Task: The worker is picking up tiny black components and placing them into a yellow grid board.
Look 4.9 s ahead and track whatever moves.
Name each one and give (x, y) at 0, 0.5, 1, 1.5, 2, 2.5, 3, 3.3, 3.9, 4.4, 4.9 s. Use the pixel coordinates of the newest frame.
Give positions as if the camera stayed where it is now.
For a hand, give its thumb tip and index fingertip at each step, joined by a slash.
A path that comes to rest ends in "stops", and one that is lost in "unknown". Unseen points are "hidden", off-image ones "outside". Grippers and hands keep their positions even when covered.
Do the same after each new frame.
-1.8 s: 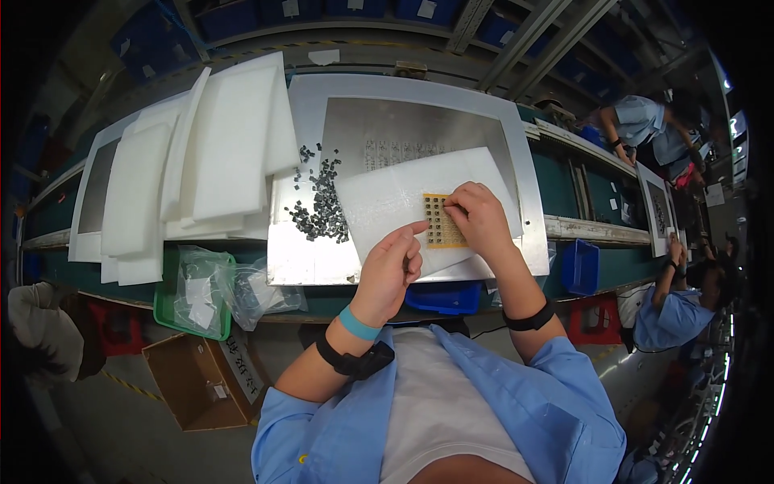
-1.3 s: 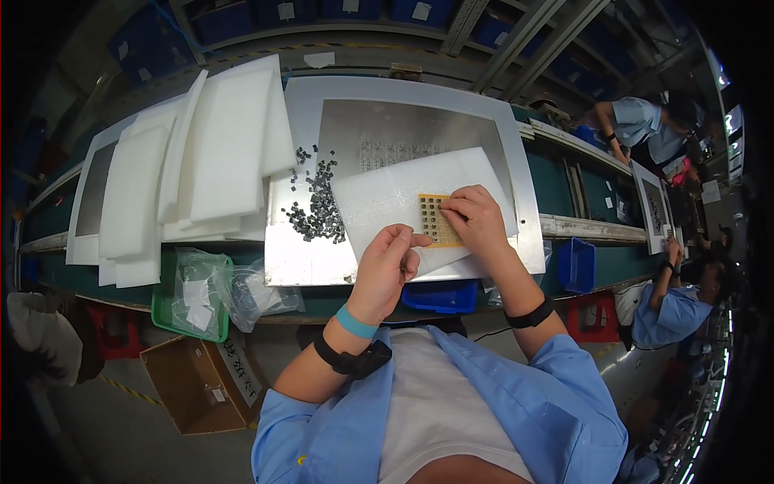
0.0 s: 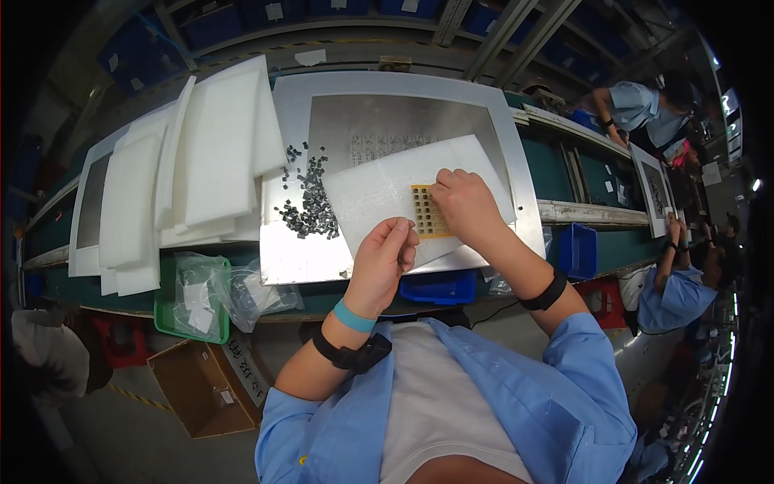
tiny black component: hidden hidden hidden (416, 221) (414, 230) (430, 241) (436, 207) (435, 205) (435, 207) (435, 206) (442, 202)
right hand: (431, 202)/(430, 198) (424, 206)/(423, 204) (417, 202)/(416, 199) (431, 212)/(426, 204) (417, 246)/(415, 235) (436, 252)/(435, 243) (433, 214)/(433, 208) (426, 213)/(424, 208) (423, 212)/(422, 208) (428, 217)/(425, 213) (446, 217)/(444, 211)

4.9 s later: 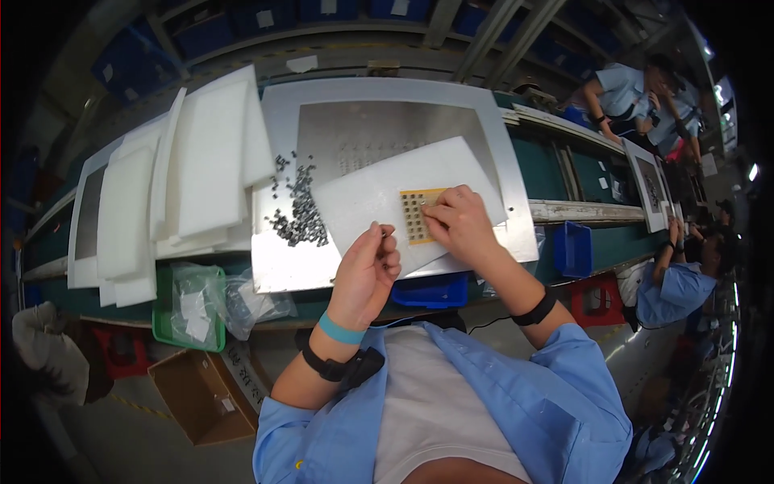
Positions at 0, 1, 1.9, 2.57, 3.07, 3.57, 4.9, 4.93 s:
tiny black component: (382, 231) (412, 231) (450, 228) (435, 216) (416, 215) stops
left hand: (361, 230)/(378, 237) (417, 216)/(435, 230) (465, 220)/(477, 226) (380, 234)/(396, 238) (359, 237)/(375, 241) unknown
right hand: (420, 224)/(417, 218) (484, 211)/(480, 195) (486, 233)/(488, 222) (436, 220)/(438, 213) (408, 224)/(408, 218) (407, 225)/(408, 220) stops

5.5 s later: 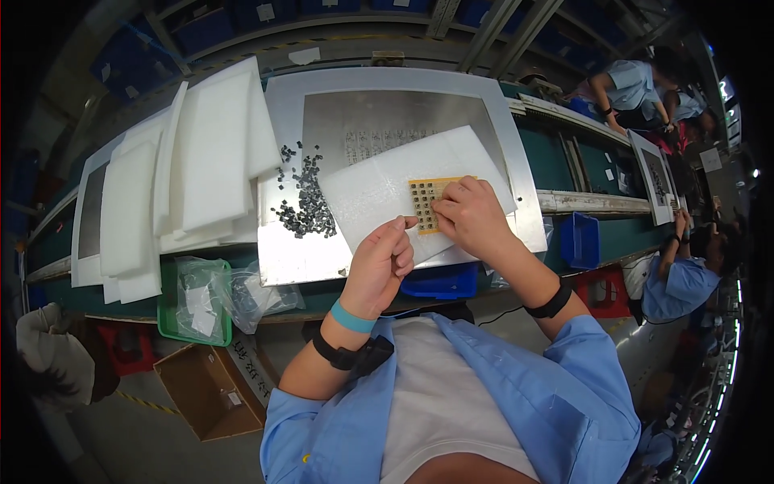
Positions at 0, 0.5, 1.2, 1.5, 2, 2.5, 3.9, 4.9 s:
handful of tiny black components: hidden hidden (383, 239) (359, 238) hidden hidden hidden hidden
tiny black component: hidden (435, 232) (451, 217) (437, 215) (436, 214) (445, 216) hidden hidden
left hand: (388, 226)/(406, 229) (415, 233)/(428, 241) (368, 224)/(371, 214) (342, 225)/(344, 206) (310, 227)/(324, 215) (307, 226)/(307, 214) (535, 280)/(525, 275) (613, 218)/(603, 221)
right hand: (434, 222)/(429, 213) (435, 247)/(436, 232) (451, 224)/(451, 218) (437, 224)/(437, 220) (434, 221)/(435, 218) (447, 236)/(445, 229) (602, 327)/(606, 322) (617, 306)/(617, 301)

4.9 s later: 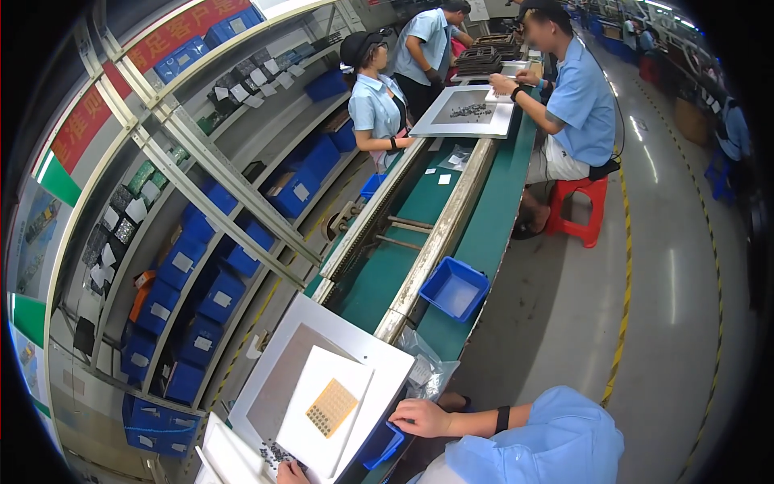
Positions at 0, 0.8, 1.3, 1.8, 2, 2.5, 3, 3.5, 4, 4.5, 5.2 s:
handful of tiny black components: hidden hidden outside outside (245, 481) (255, 472) (267, 478) outside stops
tiny black component: hidden hidden hidden hidden hidden hidden hidden (287, 470) (297, 454) (301, 446) (300, 447)
left hand: (274, 435)/(279, 436) (236, 436)/(244, 438) (222, 477)/(226, 479) (232, 476)/(234, 478) (233, 472)/(234, 474) (245, 465)/(247, 463) (258, 468)/(263, 469) (262, 479)/(267, 479) (266, 479)/(271, 475) (267, 483)/(269, 479) (264, 482)/(268, 481)
right hand: (387, 427)/(382, 424) (356, 424)/(352, 422) (286, 474)/(282, 471) outside outside/(242, 483) (247, 469)/(244, 465) (261, 471)/(259, 468) (268, 480)/(264, 478) (276, 469)/(273, 468) (282, 462)/(279, 460) (282, 463)/(280, 461)

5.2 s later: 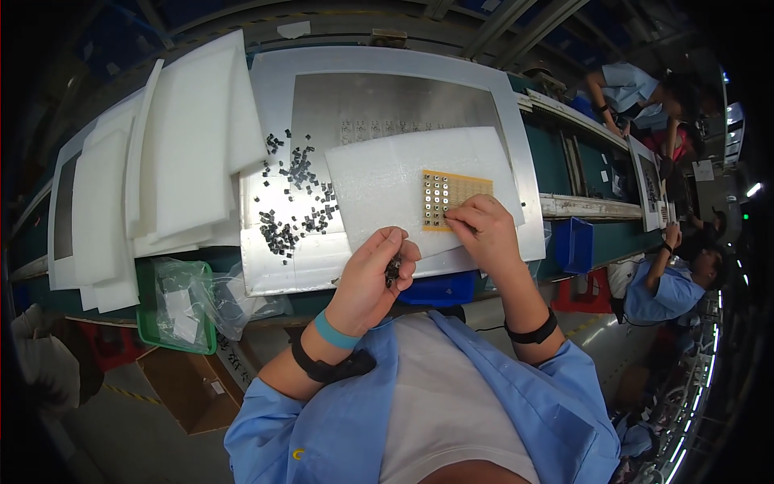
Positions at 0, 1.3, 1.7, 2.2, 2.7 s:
handful of tiny black components: (393, 270) (506, 270) (533, 288) (436, 271) (418, 276)
tiny black component: hidden (518, 239) (551, 253) (490, 229) (463, 227)
left hand: (385, 237)/(396, 242) (499, 230)/(509, 252) (531, 245)/(536, 264) (428, 240)/(445, 236) (413, 253)/(429, 239)
right hand: (443, 226)/(442, 221) (516, 252)/(521, 242) (558, 269)/(563, 258) (486, 239)/(489, 233) (461, 238)/(462, 232)

